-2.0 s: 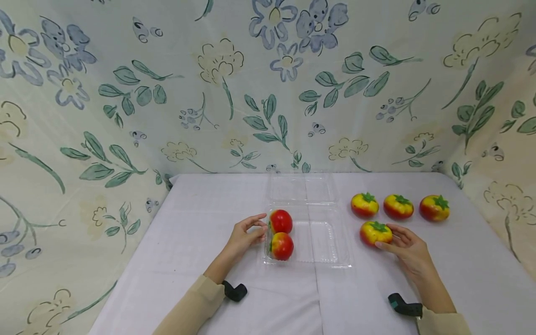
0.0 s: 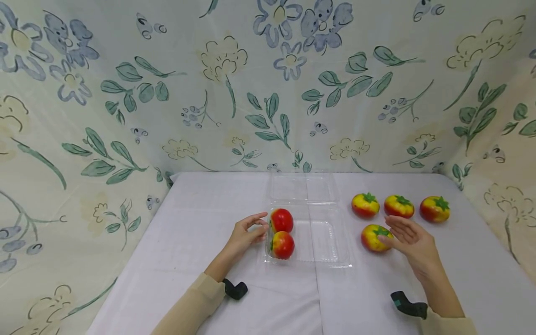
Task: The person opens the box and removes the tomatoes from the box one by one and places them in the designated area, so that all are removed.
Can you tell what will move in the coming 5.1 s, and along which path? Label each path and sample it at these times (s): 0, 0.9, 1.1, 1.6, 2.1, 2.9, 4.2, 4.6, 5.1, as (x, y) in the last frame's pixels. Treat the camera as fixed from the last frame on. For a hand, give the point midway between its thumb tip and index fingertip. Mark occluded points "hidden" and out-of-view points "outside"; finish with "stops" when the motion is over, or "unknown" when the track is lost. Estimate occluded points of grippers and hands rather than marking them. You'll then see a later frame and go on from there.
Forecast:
right hand: (390, 225) (360, 226) (351, 227) (329, 233) (310, 237) (292, 241) (285, 244) stops

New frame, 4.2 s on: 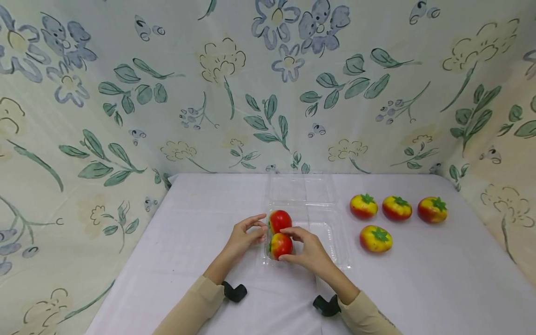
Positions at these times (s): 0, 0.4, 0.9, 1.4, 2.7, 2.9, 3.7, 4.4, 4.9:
red and yellow tomato: (281, 246) (281, 246) (283, 247) (286, 247) (286, 245) (286, 244) (291, 240) (300, 238) (309, 234)
right hand: (284, 246) (284, 246) (286, 246) (290, 246) (287, 245) (288, 245) (296, 240) (307, 238) (317, 234)

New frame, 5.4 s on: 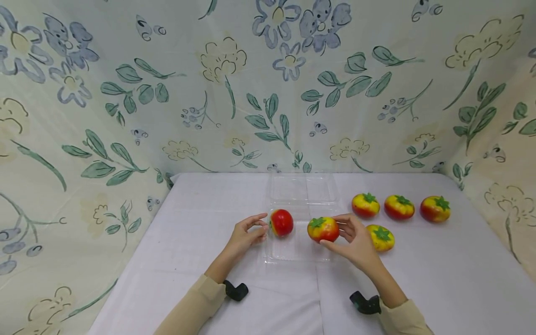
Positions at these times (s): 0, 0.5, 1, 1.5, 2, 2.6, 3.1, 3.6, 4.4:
red and yellow tomato: (323, 230) (336, 226) (347, 222) (363, 219) (381, 218) (398, 220) (403, 222) (407, 224) (409, 229)
right hand: (332, 231) (346, 226) (359, 223) (376, 220) (394, 218) (411, 220) (417, 222) (421, 225) (422, 230)

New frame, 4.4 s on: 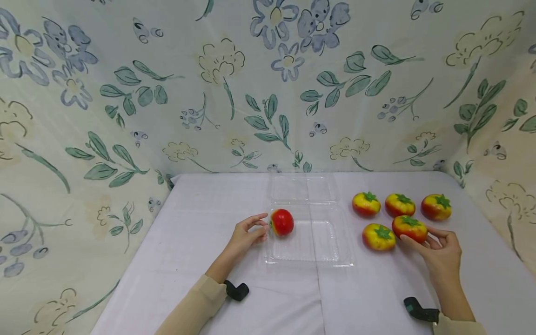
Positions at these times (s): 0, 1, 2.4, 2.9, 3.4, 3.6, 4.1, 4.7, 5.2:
red and yellow tomato: (410, 229) (412, 241) stops
right hand: (423, 230) (424, 236) (426, 236) (429, 236) (436, 235) (435, 232) (427, 224) (397, 223) (381, 225)

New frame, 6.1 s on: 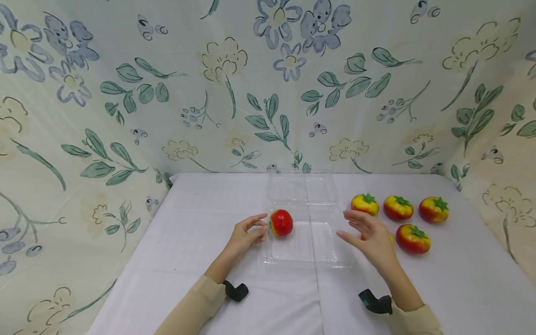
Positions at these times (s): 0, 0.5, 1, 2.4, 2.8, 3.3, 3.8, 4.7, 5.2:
right hand: (346, 223) (327, 222) (312, 222) (286, 220) stops

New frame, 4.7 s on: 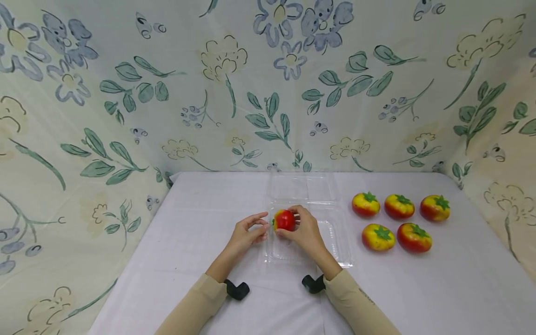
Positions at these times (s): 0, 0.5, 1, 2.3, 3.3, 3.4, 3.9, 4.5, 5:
red and yellow tomato: (285, 221) (285, 223) (287, 221) (300, 220) (318, 221) (322, 221) (331, 219) (343, 219) (350, 219)
right hand: (287, 222) (287, 222) (289, 221) (307, 219) (327, 221) (330, 220) (340, 219) (352, 219) (361, 219)

